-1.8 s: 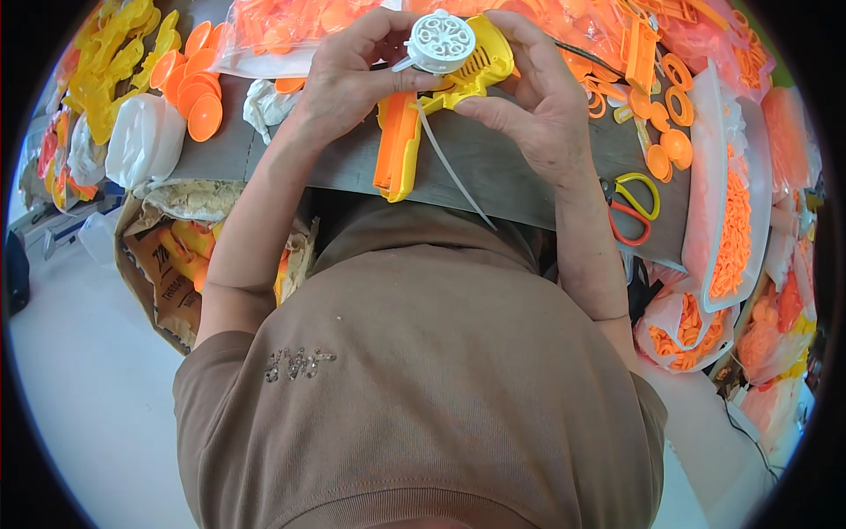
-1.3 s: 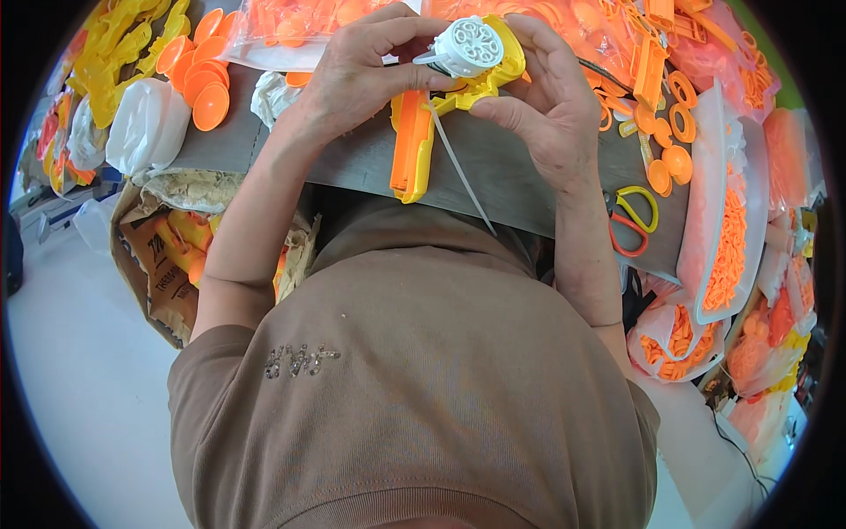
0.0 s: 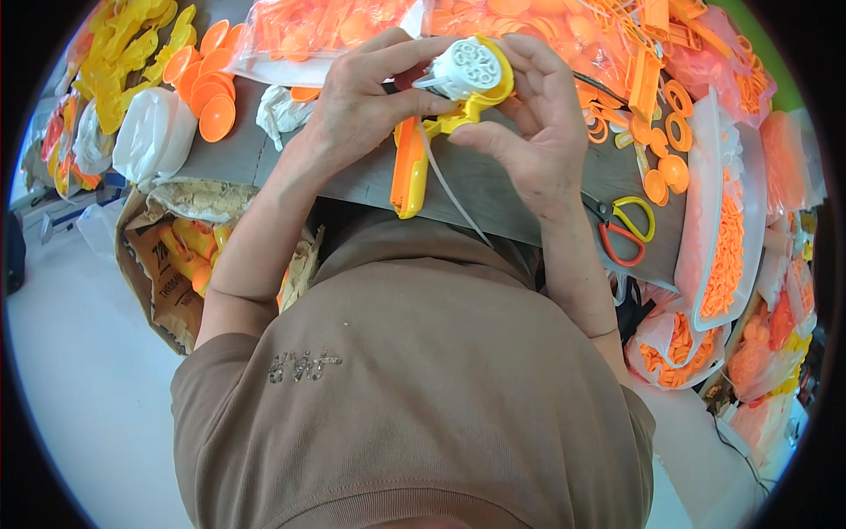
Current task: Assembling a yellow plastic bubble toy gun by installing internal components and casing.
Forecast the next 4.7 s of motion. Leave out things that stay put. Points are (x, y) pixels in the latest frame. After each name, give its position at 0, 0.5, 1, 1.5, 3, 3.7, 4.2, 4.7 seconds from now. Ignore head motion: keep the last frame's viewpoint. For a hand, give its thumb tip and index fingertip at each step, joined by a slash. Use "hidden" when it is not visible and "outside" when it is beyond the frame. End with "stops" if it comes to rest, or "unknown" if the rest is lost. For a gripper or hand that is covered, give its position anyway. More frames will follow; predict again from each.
yellow toy gun half with orange battery compartment: (420, 135) (426, 137) (448, 147) (458, 133) (466, 124) stops
white bubble motor with clear tube: (464, 69) (471, 84) (517, 97) (516, 104) (529, 107) stops
scissors with red and yellow handles: (607, 213) (607, 213) (607, 213) (607, 213) (607, 211) (534, 285) (514, 279) (514, 276)
left hand: (441, 105)/(455, 48) (443, 113)/(476, 60) (478, 116)/(518, 75) (468, 120)/(485, 84) (485, 253)/(496, 243) (489, 262)/(506, 245) stops
right hand: (453, 132)/(505, 38) (450, 147)/(515, 70) (501, 155)/(554, 78) (527, 159)/(555, 115) (632, 239)/(637, 212) (515, 334)/(534, 267) (499, 310)/(505, 269) (494, 305)/(505, 270)

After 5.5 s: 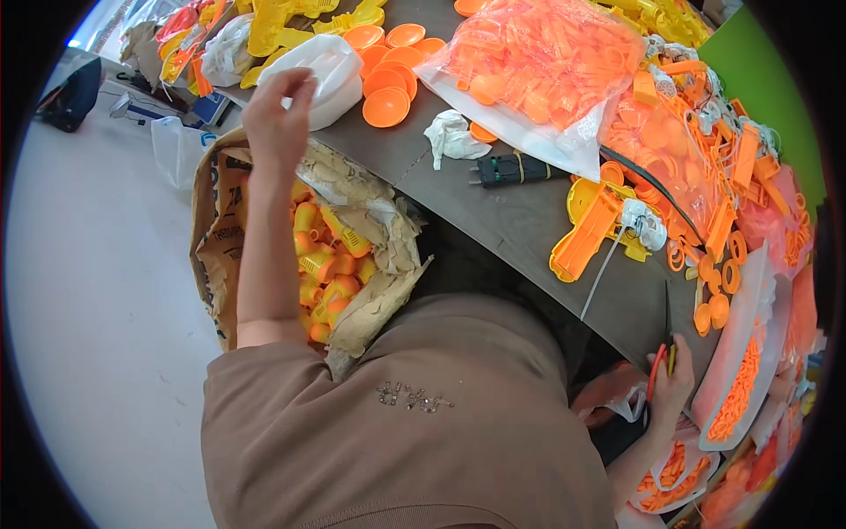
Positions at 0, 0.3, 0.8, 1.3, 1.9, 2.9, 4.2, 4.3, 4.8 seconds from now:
scissors with red and yellow handles: (668, 344) (674, 320) (700, 331) stops
translucent round plastic cap: hidden hidden hidden hidden hidden hidden (673, 308) (666, 300) (656, 291)
left hand: (318, 88)/(313, 76) (282, 77)/(280, 55) outside (550, 317)/(586, 310) (593, 331)/(639, 305) (628, 318)/(636, 315) (647, 302)/(651, 296) (646, 299)/(651, 293) (637, 287)/(642, 284)
right hand: (663, 360)/(677, 337) (667, 342)/(679, 318) (566, 321)/(576, 305) (560, 314)/(587, 302) (622, 325)/(632, 320) (646, 332)/(654, 319) (688, 322)/(681, 299) (684, 314)/(676, 284) (667, 303)/(662, 272)

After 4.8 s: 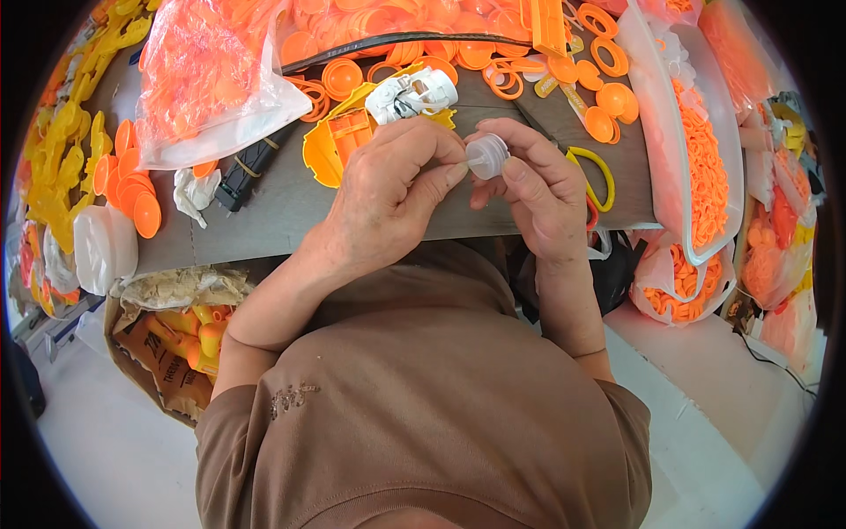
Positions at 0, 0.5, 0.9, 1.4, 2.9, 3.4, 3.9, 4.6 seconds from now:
yellow toy gun half with orange battery compartment: (352, 138) (352, 138) (352, 138) (352, 138) (372, 189) (367, 183) (351, 190) (359, 200)
white bubble motor with clear tube: (411, 97) (411, 97) (411, 97) (411, 97) (432, 85) (431, 79) (428, 82) (431, 89)
translucent round plastic cap: (486, 156) (483, 168) (479, 180) (466, 226) (446, 130) (435, 123) (428, 117) (428, 127)
left hand: (452, 174)/(452, 168) (451, 177)/(452, 171) (455, 185)/(458, 178) (456, 233)/(470, 202) (428, 147)/(446, 113) (422, 125)/(441, 106) (410, 120)/(430, 97) (417, 133)/(437, 111)
right hand: (510, 162)/(482, 125) (485, 192)/(487, 142) (474, 209)/(490, 155) (475, 231)/(472, 219) (470, 136)/(467, 130) (456, 139)/(440, 111) (451, 150)/(436, 112) (466, 168)/(443, 119)

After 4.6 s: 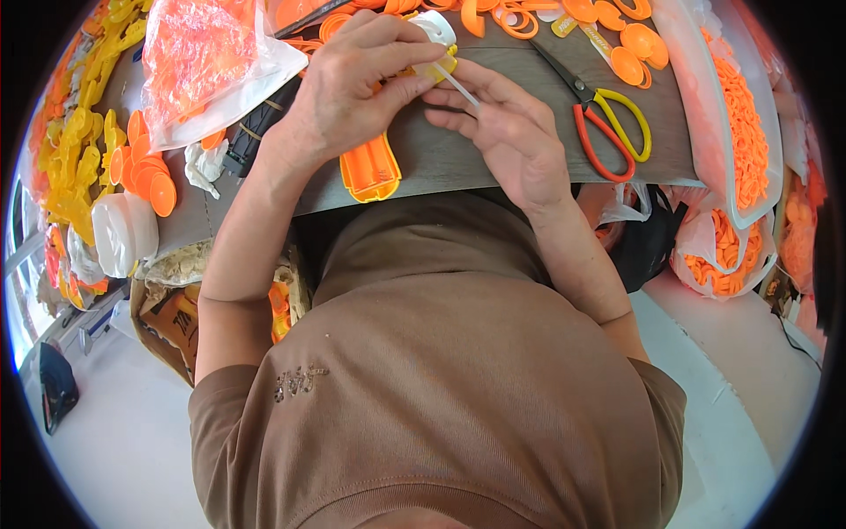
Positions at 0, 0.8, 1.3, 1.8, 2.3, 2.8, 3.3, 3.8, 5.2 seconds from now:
yellow toy gun half with orange battery compartment: (369, 152) (378, 118) (379, 122) (375, 124) (379, 121) (376, 117) (367, 116) (362, 98) (376, 118)
white bubble motor with clear tube: (432, 29) (425, 56) (405, 62) (401, 65) (389, 64) (405, 58) (422, 52) stops
translucent round plastic cap: (431, 66) (452, 84) stops
orange ring trigger: hidden hidden hidden hidden hidden hidden hidden (746, 114) (421, 117)
left hand: (424, 76)/(442, 51) (403, 146)/(370, 65) (407, 145)/(371, 69) (408, 145)/(370, 71) (405, 144)/(369, 74) (391, 144)/(365, 72) (380, 139)/(346, 71) (388, 175)/(367, 118) (386, 154)/(362, 99)
right hand: (479, 107)/(451, 61) (449, 97)/(473, 44) (421, 49)/(429, 28) (438, 56)/(426, 45) (428, 76)/(419, 64) (417, 77)/(424, 65) (731, 134)/(731, 125) (730, 116)/(728, 92) (438, 144)/(429, 124)

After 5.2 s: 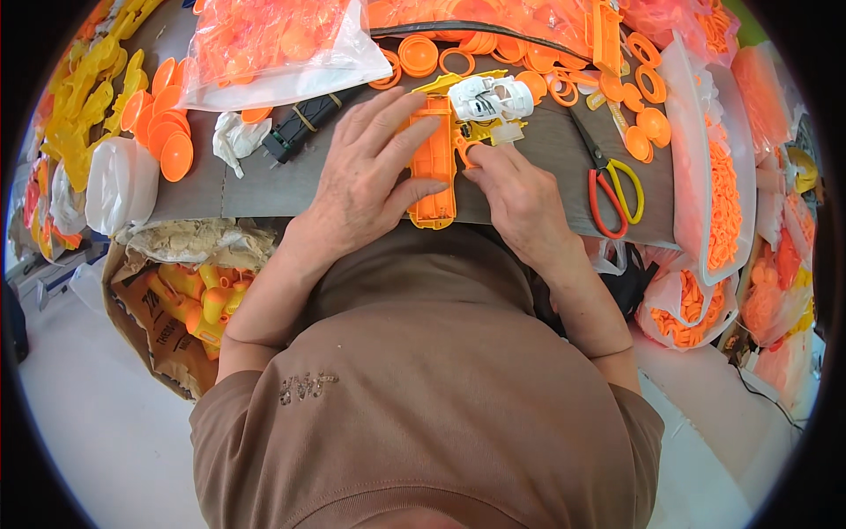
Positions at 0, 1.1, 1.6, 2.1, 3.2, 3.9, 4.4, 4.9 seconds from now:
yellow toy gun half with orange battery compartment: (434, 143) (434, 138) (423, 136) (424, 141) (415, 144) (423, 134) (426, 126) (428, 117)
orange ring trigger: (468, 152) (464, 152) (460, 150) (461, 153) (446, 160) (447, 159) (446, 159) (464, 142)
black battery tester with rubber bands: (307, 120) (315, 114) (263, 136) (363, 37) (360, 83) (363, 63) (331, 47) (330, 157)
left hand: (433, 177)/(430, 122) (341, 133)/(312, 102) (272, 179)/(271, 121) (373, 48)/(373, 28) (392, 99)/(384, 73) (385, 90)/(368, 56) (314, 59)/(316, 34) (318, 174)/(318, 138)
right hand: (475, 179)/(475, 160) (471, 184)/(471, 163) (427, 237)/(425, 180) (426, 227)/(425, 187) (424, 229)/(420, 194) (432, 224)/(423, 189) (433, 220)/(421, 188) (430, 218)/(440, 168)

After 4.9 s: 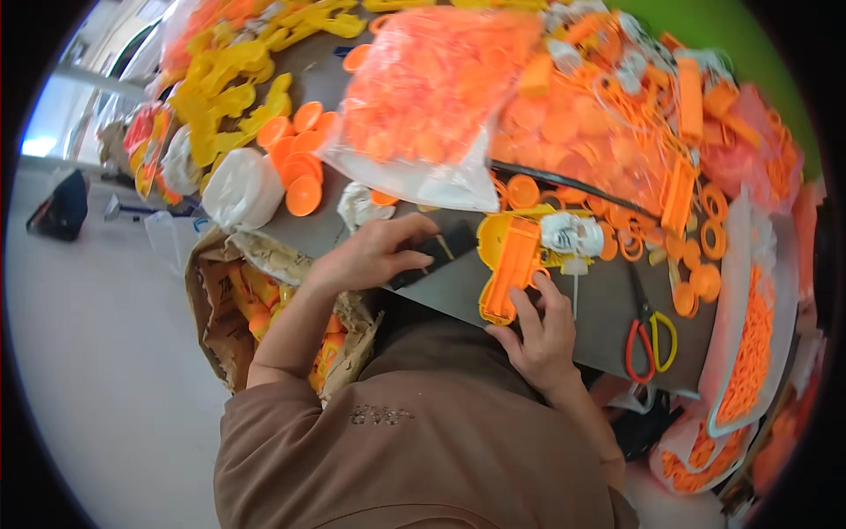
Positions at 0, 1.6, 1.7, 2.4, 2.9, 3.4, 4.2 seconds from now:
black battery tester with rubber bands: (434, 253) (415, 247) stops
yellow gun casing cover half: hidden (292, 103) (293, 99) (265, 59) (272, 43) (404, 35) (458, 250)
yellow gun casing half: hidden hidden hidden (278, 76) (289, 104) stops
left hand: (420, 262)/(429, 233) (292, 110)/(298, 85) (293, 106)/(300, 82) (238, 100)/(229, 97) (275, 69)/(266, 61) (346, 72)/(353, 38) (395, 221)/(388, 156)
right hand: (495, 326)/(515, 291) (550, 306)/(562, 287) (551, 306)/(561, 287) (542, 312)/(555, 295) (538, 306)/(549, 289) (552, 307)/(560, 289) (497, 355)/(498, 313)

